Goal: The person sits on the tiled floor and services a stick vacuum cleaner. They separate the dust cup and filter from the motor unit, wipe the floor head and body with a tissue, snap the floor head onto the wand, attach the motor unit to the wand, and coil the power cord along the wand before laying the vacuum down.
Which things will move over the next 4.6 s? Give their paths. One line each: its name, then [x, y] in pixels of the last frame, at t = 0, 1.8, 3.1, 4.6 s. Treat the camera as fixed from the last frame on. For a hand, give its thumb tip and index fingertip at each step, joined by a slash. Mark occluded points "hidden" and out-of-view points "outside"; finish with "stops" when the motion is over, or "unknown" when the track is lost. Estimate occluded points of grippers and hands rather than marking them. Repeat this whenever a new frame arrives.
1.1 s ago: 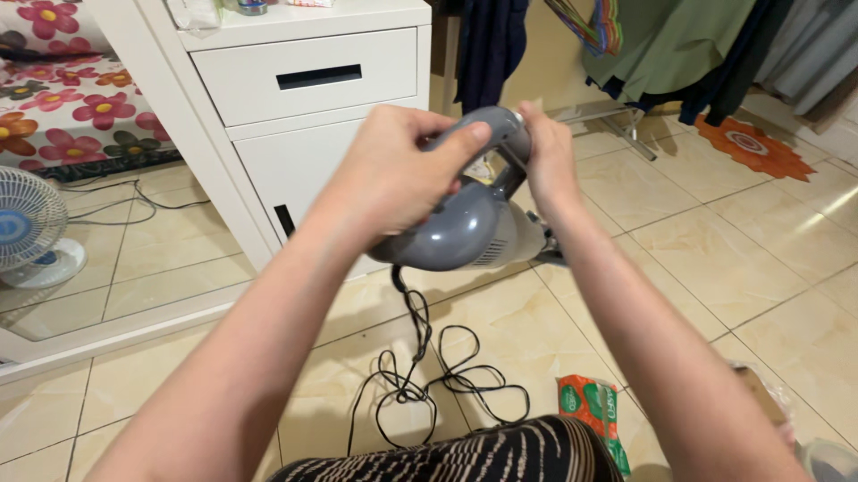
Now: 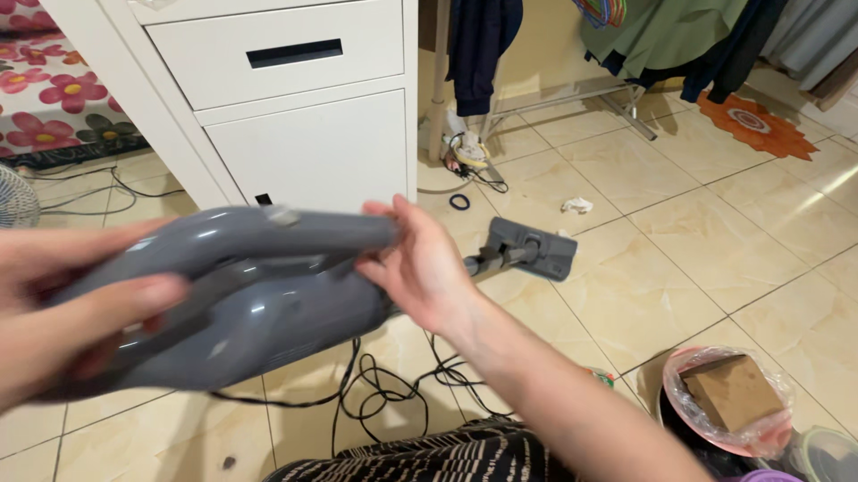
gray stick vacuum cleaner: [342, 292] hidden [388, 274] [318, 357]
right hand: [404, 209]/[379, 216] [471, 194]/[452, 164] [384, 303]/[381, 244] [463, 300]/[456, 284]

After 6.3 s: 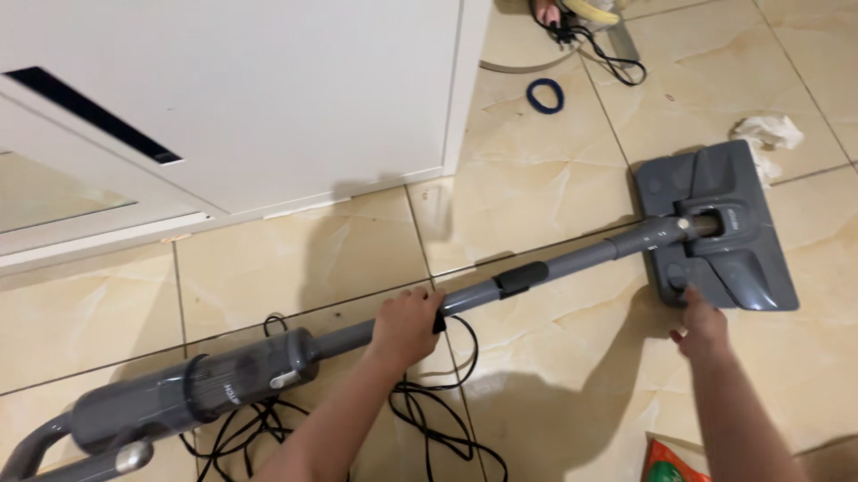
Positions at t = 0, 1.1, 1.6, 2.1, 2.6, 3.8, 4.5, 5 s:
gray stick vacuum cleaner: [268, 368] [294, 348] [321, 297] [346, 274] [388, 286] [404, 315] outside outside
black power cord: [409, 392] [409, 392] [349, 408] [440, 421] [412, 363] outside stops
left hand: [432, 330]/[434, 293] [292, 385]/[263, 318] [116, 386]/[118, 377] [113, 350]/[125, 335] [277, 347]/[260, 328] [392, 306]/[384, 289] [388, 431]/[395, 388] outside
right hand: [680, 285]/[693, 297] [460, 348]/[457, 307] [394, 413]/[416, 356] outside/[390, 446] [535, 292]/[510, 256] [433, 319]/[429, 286] [469, 471]/[442, 449] unknown

